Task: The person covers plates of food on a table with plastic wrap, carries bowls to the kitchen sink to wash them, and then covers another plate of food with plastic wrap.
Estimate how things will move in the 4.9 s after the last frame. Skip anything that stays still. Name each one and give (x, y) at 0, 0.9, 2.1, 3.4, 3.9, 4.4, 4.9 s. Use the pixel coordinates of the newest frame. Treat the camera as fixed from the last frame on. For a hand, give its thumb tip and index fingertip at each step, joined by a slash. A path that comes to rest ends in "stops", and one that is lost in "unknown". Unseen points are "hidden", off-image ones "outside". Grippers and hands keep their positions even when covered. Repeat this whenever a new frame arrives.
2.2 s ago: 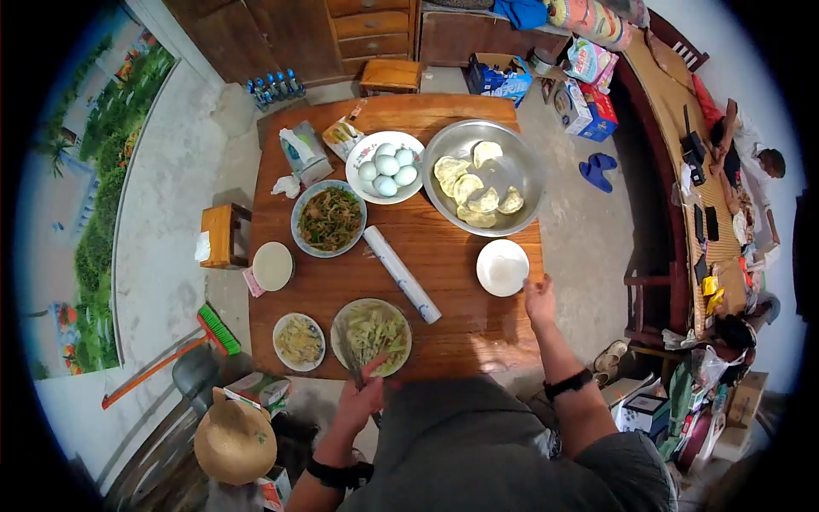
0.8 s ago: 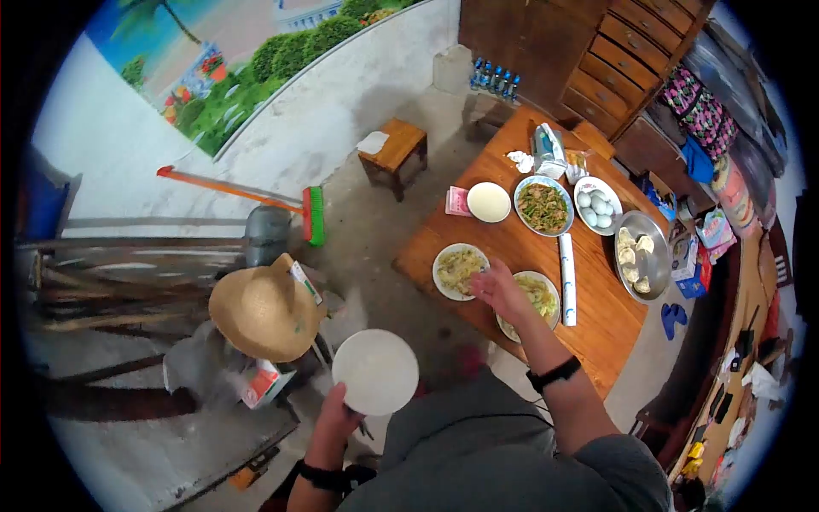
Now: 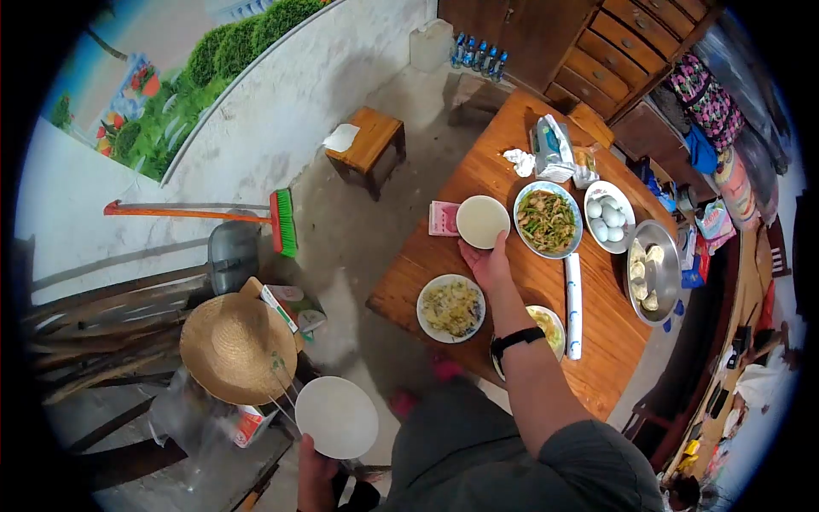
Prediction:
plain white bowl: (337, 417) (348, 412) outside outside outside outside outside
cream bowl with blue pattern: (482, 221) (480, 236) (286, 487) outside outside outside outside
bunch of metal chopsticks: (292, 412) (306, 420) outside outside outside outside outside
left hand: (302, 434)/(319, 411) (312, 436)/(329, 414) outside outside outside outside outside
right hand: (503, 230)/(481, 227) (503, 242)/(484, 239) (288, 496)/(291, 479) outside outside outside outside

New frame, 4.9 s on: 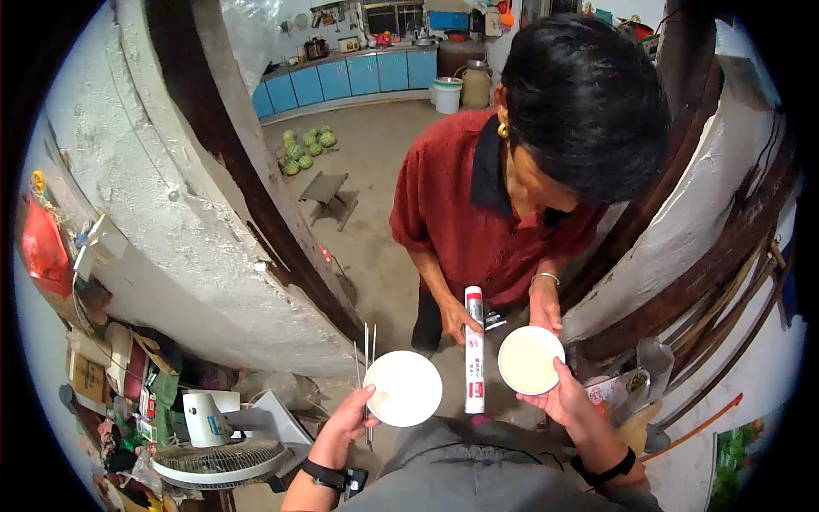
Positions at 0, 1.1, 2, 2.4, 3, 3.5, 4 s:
plain white bowl: (403, 388) (386, 326) (388, 211) (385, 165) (381, 107) (376, 88) (350, 77)
cream bowl with blue pattern: (531, 360) (470, 287) (450, 177) (453, 139) (443, 91) (431, 69) (403, 56)
bunch of metal chopsticks: (366, 378) (354, 329) (362, 205) (364, 161) (367, 103) (365, 87) (341, 77)
left hand: (371, 383)/(387, 391) (355, 327)/(373, 332) (365, 206)/(375, 215) (367, 160)/(373, 168) (368, 100)/(374, 109) (365, 83)/(369, 91) (342, 74)/(345, 80)
right hand: (558, 357)/(533, 359) (493, 273)/(475, 285) (465, 166)/(455, 179) (464, 131)/(457, 142) (452, 85)/(448, 94) (436, 62)/(434, 70) (408, 51)/(405, 57)

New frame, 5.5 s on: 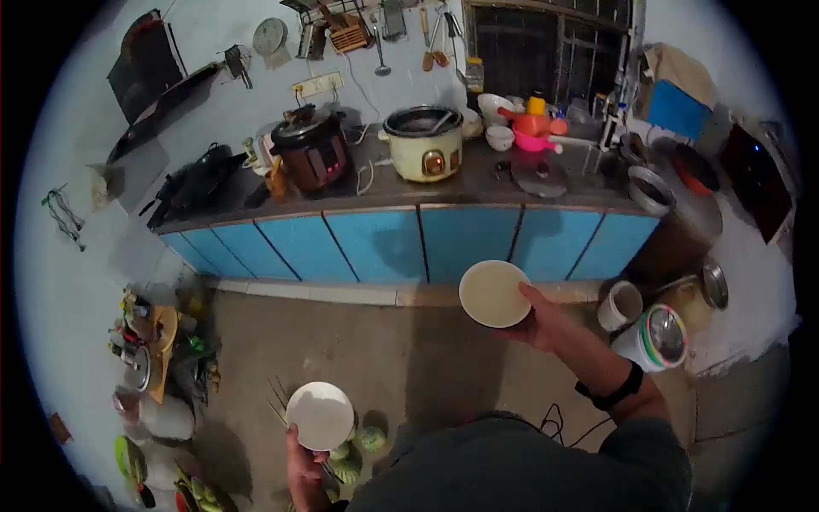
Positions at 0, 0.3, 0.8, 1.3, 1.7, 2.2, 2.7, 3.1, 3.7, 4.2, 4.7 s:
plain white bowl: (320, 416) (314, 298) (332, 204) (335, 205) (341, 183) (357, 186) (439, 184) (541, 178) (589, 173) hidden hidden
cream bowl with blue pattern: (495, 294) (463, 185) (434, 106) (425, 106) (417, 101) (432, 102) (486, 137) (553, 164) (590, 166) (577, 195) (576, 198)
bunch of metal chopsticks: (289, 420) (292, 300) (312, 206) (319, 199) hidden hidden hidden (526, 168) (571, 158) (554, 170) (552, 170)
left hand: (288, 423)/(310, 418) (288, 298)/(308, 302) (311, 200)/(327, 209) (321, 201)/(323, 207) (325, 174)/(330, 185) (346, 174)/(350, 186) (427, 172)/(436, 184) (532, 163)/(537, 173) (577, 158)/(576, 165) (560, 172)/(561, 178) (558, 169)/(561, 177)
right hand: (522, 282)/(507, 289) (484, 177)/(476, 191) (447, 100)/(442, 113) (434, 103)/(439, 106) (429, 109)/(417, 95) (443, 108)/(452, 100) (500, 137)/(497, 139) (567, 170)/(564, 163) (598, 172)/(597, 173) (583, 193)/(586, 192) (578, 195)/(581, 191)

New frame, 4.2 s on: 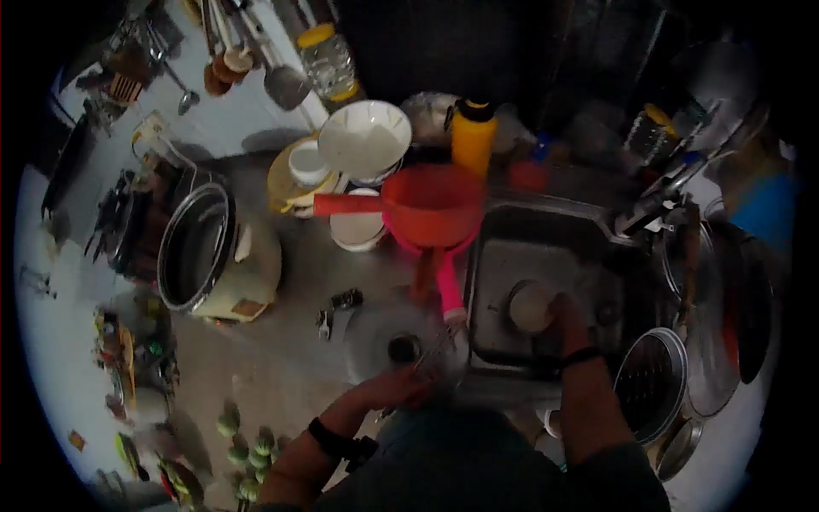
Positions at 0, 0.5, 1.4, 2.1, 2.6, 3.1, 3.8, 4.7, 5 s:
bunch of metal chopsticks: (429, 358) (416, 370) (504, 334) (573, 307) hidden hidden (539, 305) hidden hidden
left hand: (430, 381)/(435, 382) (422, 382)/(432, 387) (509, 367)/(512, 361) (495, 423)/(516, 392) outside/(327, 509) outside outside/(299, 489) outside unknown
right hand: (544, 307)/(558, 295) (539, 301)/(552, 284) (511, 374)/(498, 358) (561, 316)/(561, 316) (553, 323)/(556, 321) (551, 317)/(552, 314) (543, 328)/(541, 321) (524, 298)/(531, 292) (523, 308)/(535, 297)

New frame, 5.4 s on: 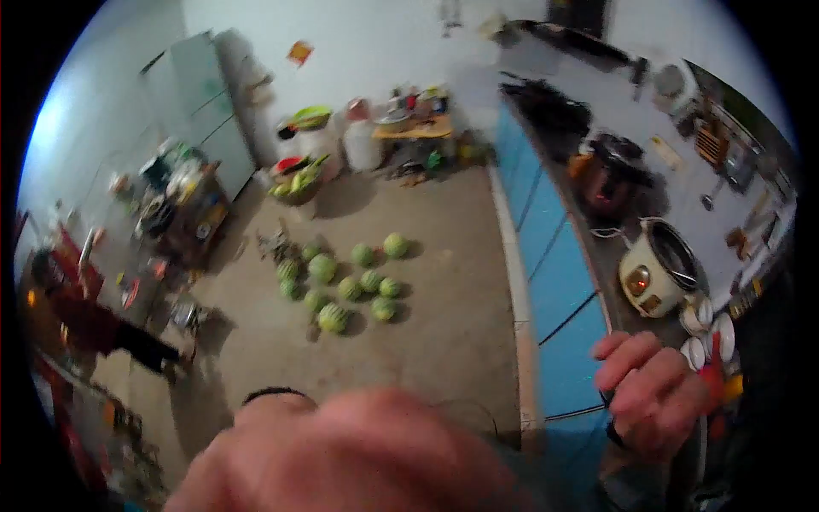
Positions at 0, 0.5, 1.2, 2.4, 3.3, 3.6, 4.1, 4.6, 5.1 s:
plastic wrap roll with red and white label: (88, 247) (88, 247) (88, 247) (94, 236) (117, 205) stops
right hand: (652, 470)/(635, 443) (181, 284)/(117, 297) (137, 289)/(122, 265) (132, 217)/(131, 212) (110, 201)/(114, 202) stops

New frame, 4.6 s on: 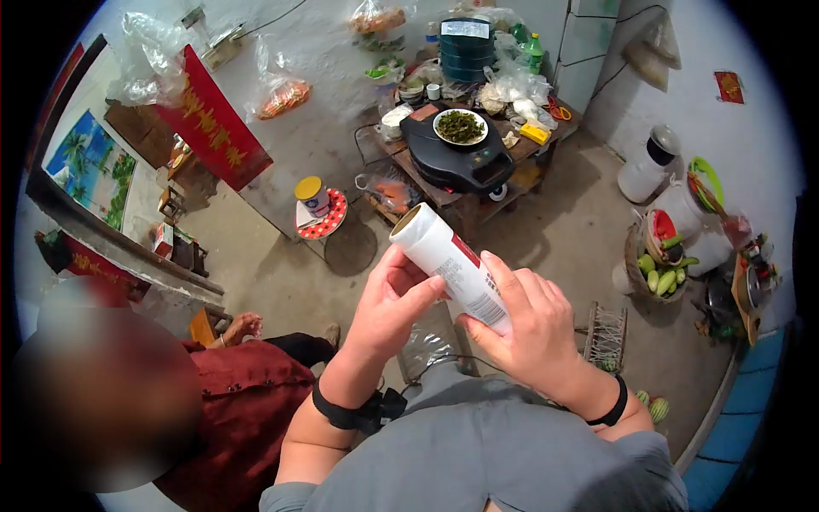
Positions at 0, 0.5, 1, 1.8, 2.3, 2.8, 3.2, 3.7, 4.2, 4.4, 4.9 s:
plastic wrap roll with red and white label: (463, 282) (450, 278) (462, 284) (493, 367) (485, 415) (459, 446) (440, 479) (453, 480) (479, 498) outside outside
left hand: (440, 280)/(439, 237) (444, 279)/(445, 239) (445, 277)/(441, 215) (463, 339)/(460, 269) (461, 351)/(465, 290) (454, 362)/(459, 297) (452, 378)/(458, 304) (457, 368)/(458, 296) (464, 365)/(461, 283) (465, 367)/(461, 284) (457, 366)/(430, 300)
right hand: (472, 322)/(493, 253) (487, 324)/(472, 263) (524, 279)/(463, 314) (480, 324)/(488, 300) (480, 338)/(488, 316) (470, 352)/(478, 316) (478, 338)/(477, 323) (478, 350)/(474, 315) (486, 342)/(478, 314) (487, 335)/(475, 316) (477, 365)/(482, 344)

